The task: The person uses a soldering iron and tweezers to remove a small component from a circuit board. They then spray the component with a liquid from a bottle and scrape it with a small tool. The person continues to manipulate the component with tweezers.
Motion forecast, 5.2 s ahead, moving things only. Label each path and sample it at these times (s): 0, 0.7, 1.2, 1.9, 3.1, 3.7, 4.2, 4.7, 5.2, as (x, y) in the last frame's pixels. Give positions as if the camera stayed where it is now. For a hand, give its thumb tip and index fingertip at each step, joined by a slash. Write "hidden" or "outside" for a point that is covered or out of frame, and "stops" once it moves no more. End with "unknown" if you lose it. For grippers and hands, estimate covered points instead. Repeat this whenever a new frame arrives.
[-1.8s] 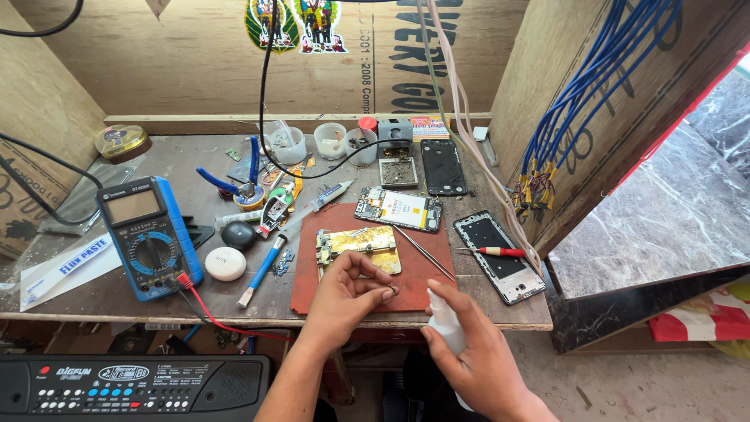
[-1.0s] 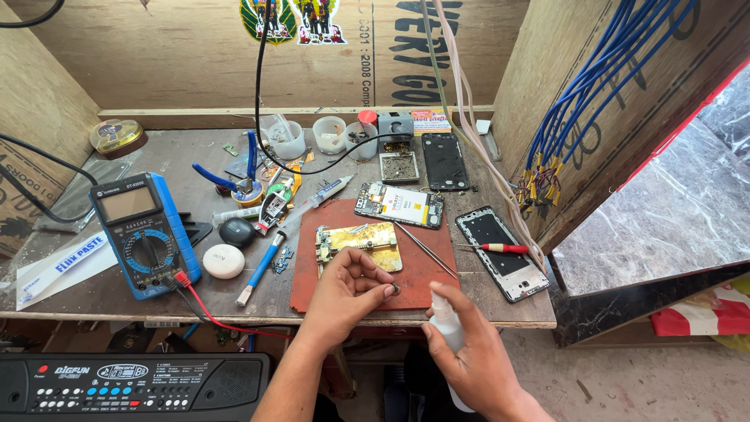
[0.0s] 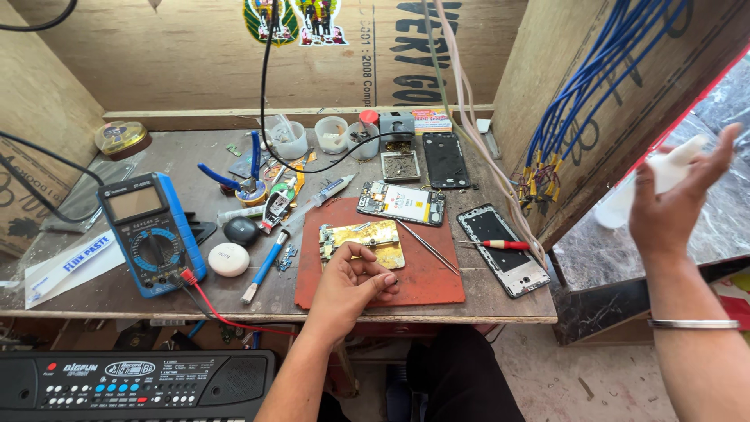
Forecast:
blue and silver pen-shaped tool: (266, 267) (266, 267) (259, 275) (248, 258) (441, 301) (431, 299) (432, 293) (435, 296) (433, 299)
left hand: (388, 275)/(375, 261) (392, 276)/(380, 262) (393, 286)/(384, 267) (396, 278)/(395, 262) (390, 302)/(389, 291) (384, 297)/(384, 291) stops
right hand: (638, 168)/(738, 132) (567, 217)/(566, 201) (272, 256)/(262, 263) (256, 245)/(256, 241) (428, 300)/(428, 289) (414, 293)/(414, 284) (415, 286)/(415, 277) (420, 290)/(418, 278) (421, 292)/(417, 282)

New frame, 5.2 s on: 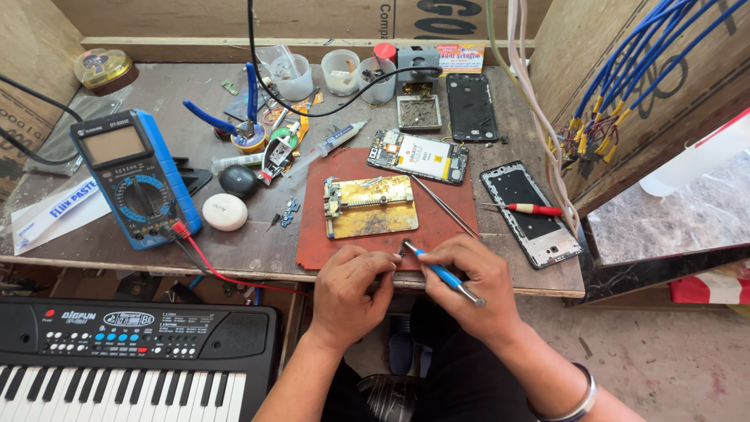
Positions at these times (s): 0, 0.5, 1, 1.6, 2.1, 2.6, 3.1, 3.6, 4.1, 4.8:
blue and silver pen-shaped tool: (444, 274) (449, 271) (468, 264) (482, 272) (464, 279) (453, 274) (451, 274) stops
tiny dark electronic component: (398, 256) (401, 254) (408, 259) (419, 265) (415, 261) (405, 260) (402, 257) stops
left hand: (389, 272)/(391, 264) (391, 270)/(393, 264) (393, 264)/(397, 259) (418, 272)/(408, 261) (405, 274)/(410, 262) (398, 270)/(400, 262) (395, 267)/(397, 257) stops
right hand: (432, 270)/(429, 259) (433, 267)/(435, 257) (448, 260)/(449, 249) (463, 269)/(464, 258) (445, 275)/(443, 263) (436, 271)/(435, 261) (432, 272)/(431, 259) (430, 267)/(429, 255) (428, 271)/(427, 256) (430, 263)/(433, 255)

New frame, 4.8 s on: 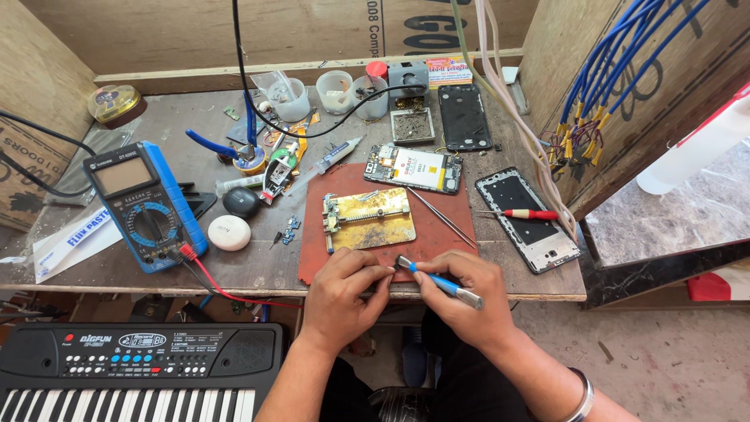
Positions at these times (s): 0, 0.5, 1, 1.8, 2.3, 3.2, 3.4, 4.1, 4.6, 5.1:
blue and silver pen-shaped tool: (439, 281) (445, 286) (452, 279) (453, 285) (441, 292) (441, 289) (441, 288) (439, 288) (445, 288) (462, 277)
left hand: (389, 278)/(388, 270) (388, 277)/(387, 269) (390, 275)/(388, 269) (394, 269)/(396, 260) (394, 269)/(391, 263) (394, 269)/(388, 264) (393, 269)/(390, 263) (394, 269)/(389, 263) (394, 268)/(390, 263) (397, 269)/(400, 261)
right hand: (421, 276)/(424, 267) (426, 283)/(427, 272) (433, 271)/(437, 264) (433, 281)/(438, 273) (424, 292)/(424, 279) (421, 286)/(428, 278) (422, 283)/(428, 278) (422, 285)/(425, 275) (425, 285)/(432, 278) (441, 269)/(446, 264)

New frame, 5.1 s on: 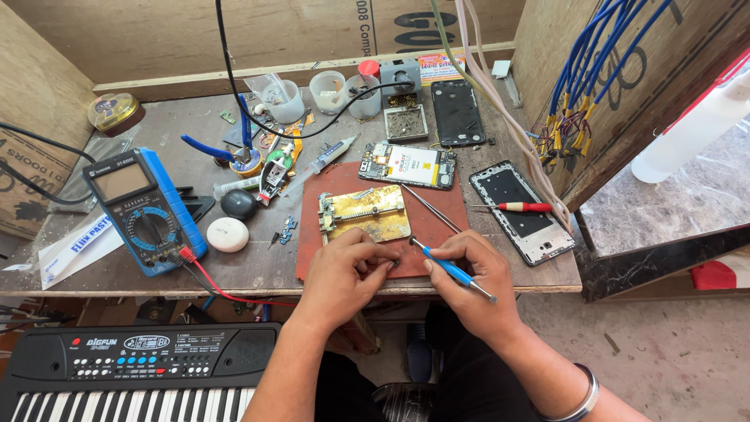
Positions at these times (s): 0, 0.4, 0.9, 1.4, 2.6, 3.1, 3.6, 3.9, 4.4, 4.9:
blue and silver pen-shaped tool: (454, 271) (450, 274) (435, 283) (434, 280) (438, 276) (438, 276) (440, 279) (437, 277) (448, 270) (436, 283)
right hand: (432, 264)/(437, 259) (429, 267)/(434, 263) (418, 284)/(421, 271) (414, 277)/(424, 270) (418, 272)/(423, 265) (418, 272)/(426, 267) (419, 275)/(429, 270) (417, 276)/(423, 267) (427, 264)/(434, 260) (416, 277)/(425, 271)

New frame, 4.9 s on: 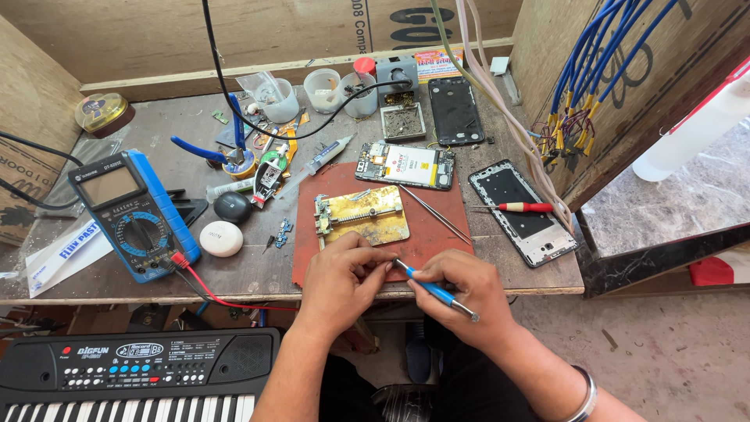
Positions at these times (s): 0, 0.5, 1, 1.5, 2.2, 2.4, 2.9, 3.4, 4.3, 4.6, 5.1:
blue and silver pen-shaped tool: (436, 291) (444, 288) (443, 288) (441, 284) (446, 281) (445, 281) (445, 281) (443, 280) (447, 272) (438, 280) (436, 274)
right hand: (415, 285)/(425, 278) (421, 280)/(431, 276) (419, 283)/(429, 279) (419, 283)/(426, 275) (423, 282)/(428, 274) (423, 283)/(429, 277) (422, 282)/(428, 276) (422, 280)/(427, 275) (425, 269)/(427, 260) (415, 280)/(419, 271) (416, 275)/(418, 264)

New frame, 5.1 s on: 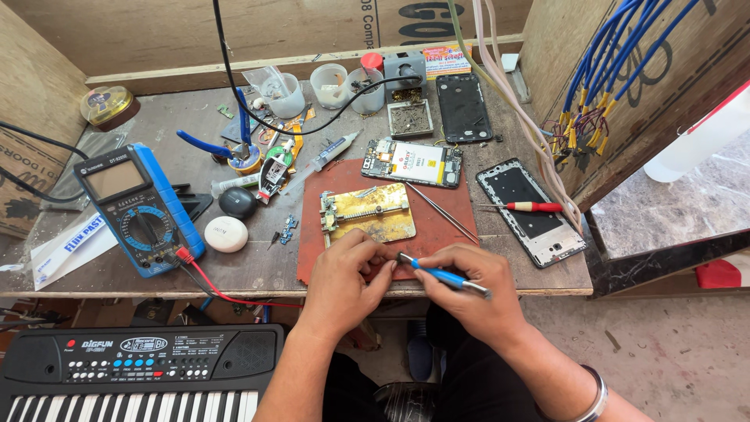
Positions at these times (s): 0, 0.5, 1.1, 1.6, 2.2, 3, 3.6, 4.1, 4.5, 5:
right hand: (424, 276)/(426, 265) (426, 273)/(429, 263) (423, 276)/(429, 270) (423, 274)/(431, 267) (420, 272)/(426, 264) (423, 268)/(429, 264) (432, 265)/(440, 259) (430, 264)/(438, 259) (431, 266)/(437, 260) (421, 279)/(428, 272)

